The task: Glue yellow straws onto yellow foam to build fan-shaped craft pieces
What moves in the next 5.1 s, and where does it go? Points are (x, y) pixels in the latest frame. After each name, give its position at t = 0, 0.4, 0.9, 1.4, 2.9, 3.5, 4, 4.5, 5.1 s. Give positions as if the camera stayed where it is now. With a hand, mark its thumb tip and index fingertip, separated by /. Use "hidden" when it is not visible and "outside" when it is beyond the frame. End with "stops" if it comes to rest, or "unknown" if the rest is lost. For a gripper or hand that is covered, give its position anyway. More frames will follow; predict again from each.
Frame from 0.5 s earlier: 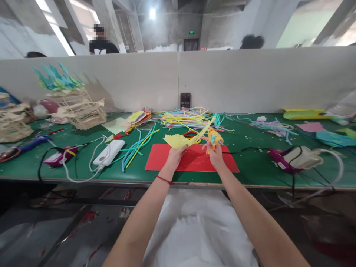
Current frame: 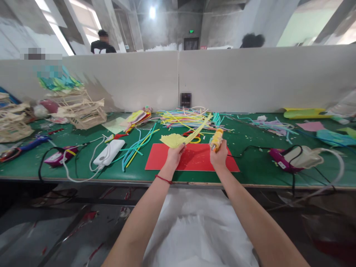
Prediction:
yellow fan-shaped craft piece: (176, 140) (178, 140) (179, 141) (177, 140) (185, 141) (185, 141) (183, 142) (180, 142) (183, 143)
yellow-orange hot glue gun: (217, 139) (205, 145) (201, 145) (209, 142) (226, 138) stops
left hand: (185, 144)/(181, 141) (187, 145)/(184, 141) (187, 145)/(185, 141) (184, 144)/(182, 142) (191, 147)/(189, 143) (192, 148)/(189, 143) (182, 142)/(180, 140) (178, 141)/(175, 140) (183, 142)/(179, 140)
right hand: (211, 144)/(214, 142) (203, 150)/(201, 144) (202, 150)/(200, 145) (207, 148)/(207, 141) (196, 142)/(198, 145) (194, 144)/(195, 148) (197, 142)/(197, 144) (218, 144)/(214, 138) (201, 136)/(200, 140)

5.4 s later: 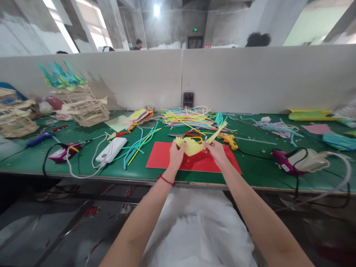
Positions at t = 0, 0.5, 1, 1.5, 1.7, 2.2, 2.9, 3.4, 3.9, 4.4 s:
yellow fan-shaped craft piece: (192, 147) (197, 153) (200, 154) (192, 154) (191, 153) (194, 151) stops
left hand: (186, 142)/(182, 139) (191, 148)/(192, 140) (200, 155)/(199, 147) (176, 141)/(176, 136) (174, 143)/(172, 138) (172, 144)/(170, 138) (172, 142)/(174, 136) (187, 123)/(186, 117) (186, 126)/(186, 123) (186, 127)/(186, 123)
right hand: (201, 142)/(204, 143) (206, 144)/(217, 137) (207, 146)/(207, 143) (193, 155)/(194, 148) (189, 160)/(188, 150) (198, 130)/(196, 130) (200, 122)/(194, 122) (200, 121)/(193, 121) (195, 116)/(195, 116) (192, 115)/(190, 115)

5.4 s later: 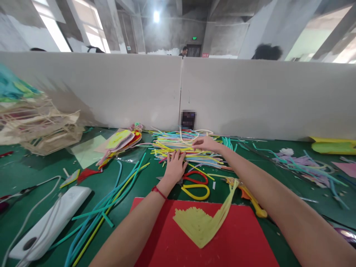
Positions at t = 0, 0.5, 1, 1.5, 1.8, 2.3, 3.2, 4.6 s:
right hand: (191, 146)/(193, 147) (195, 150)/(191, 146) (190, 143)/(188, 142) (186, 147)/(187, 149) (191, 145)/(188, 143) (191, 145)/(189, 143) (193, 144)/(191, 144) (197, 140)/(194, 140)

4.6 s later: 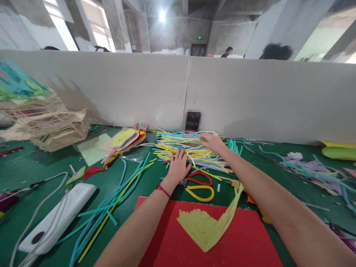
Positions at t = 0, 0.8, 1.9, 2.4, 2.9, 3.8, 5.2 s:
bunch of pale yellow straws: hidden hidden (158, 154) (175, 181) stops
left hand: (190, 163)/(188, 156) (190, 163)/(188, 156) (190, 164)/(188, 155) (190, 163)/(189, 156) (191, 164)/(189, 157) (191, 164)/(189, 156) (177, 148)/(171, 134)
right hand: (202, 141)/(199, 141) (207, 135)/(204, 134) (181, 158)/(180, 160) (186, 144)/(184, 146) (188, 144)/(188, 142) (188, 142)/(188, 143) (191, 143)/(190, 143)

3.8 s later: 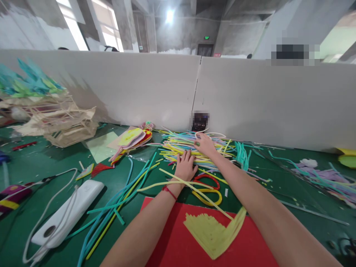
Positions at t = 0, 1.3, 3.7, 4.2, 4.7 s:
bunch of pale yellow straws: (185, 183) (185, 183) (166, 183) (209, 182) (203, 211)
left hand: (197, 166)/(195, 158) (185, 149)/(180, 135) (171, 150)/(172, 145) (199, 185)/(199, 174) (204, 211)/(204, 198)
right hand: (195, 143)/(194, 145) (198, 144)/(196, 144) (178, 201)/(178, 188) (228, 187)/(221, 190) (226, 212)/(216, 194)

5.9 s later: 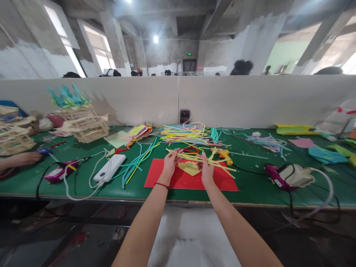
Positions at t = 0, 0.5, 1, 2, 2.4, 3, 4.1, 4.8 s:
bunch of pale yellow straws: (197, 159) (199, 159) (200, 158) (201, 159) (204, 160) (193, 155) (197, 157) (205, 161)
left hand: (177, 149)/(179, 149) (169, 148)/(170, 151) (171, 148)/(173, 145) (179, 152)/(180, 150) (183, 154)/(184, 151) (171, 151)/(171, 151) (174, 150)/(174, 151) (183, 154)/(183, 154)
right hand: (204, 154)/(196, 157) (201, 153)/(195, 156) (202, 153)/(197, 155) (198, 155)/(198, 155) (195, 156)/(196, 158) (211, 153)/(205, 156) (203, 154)/(202, 151) (205, 153)/(194, 156)

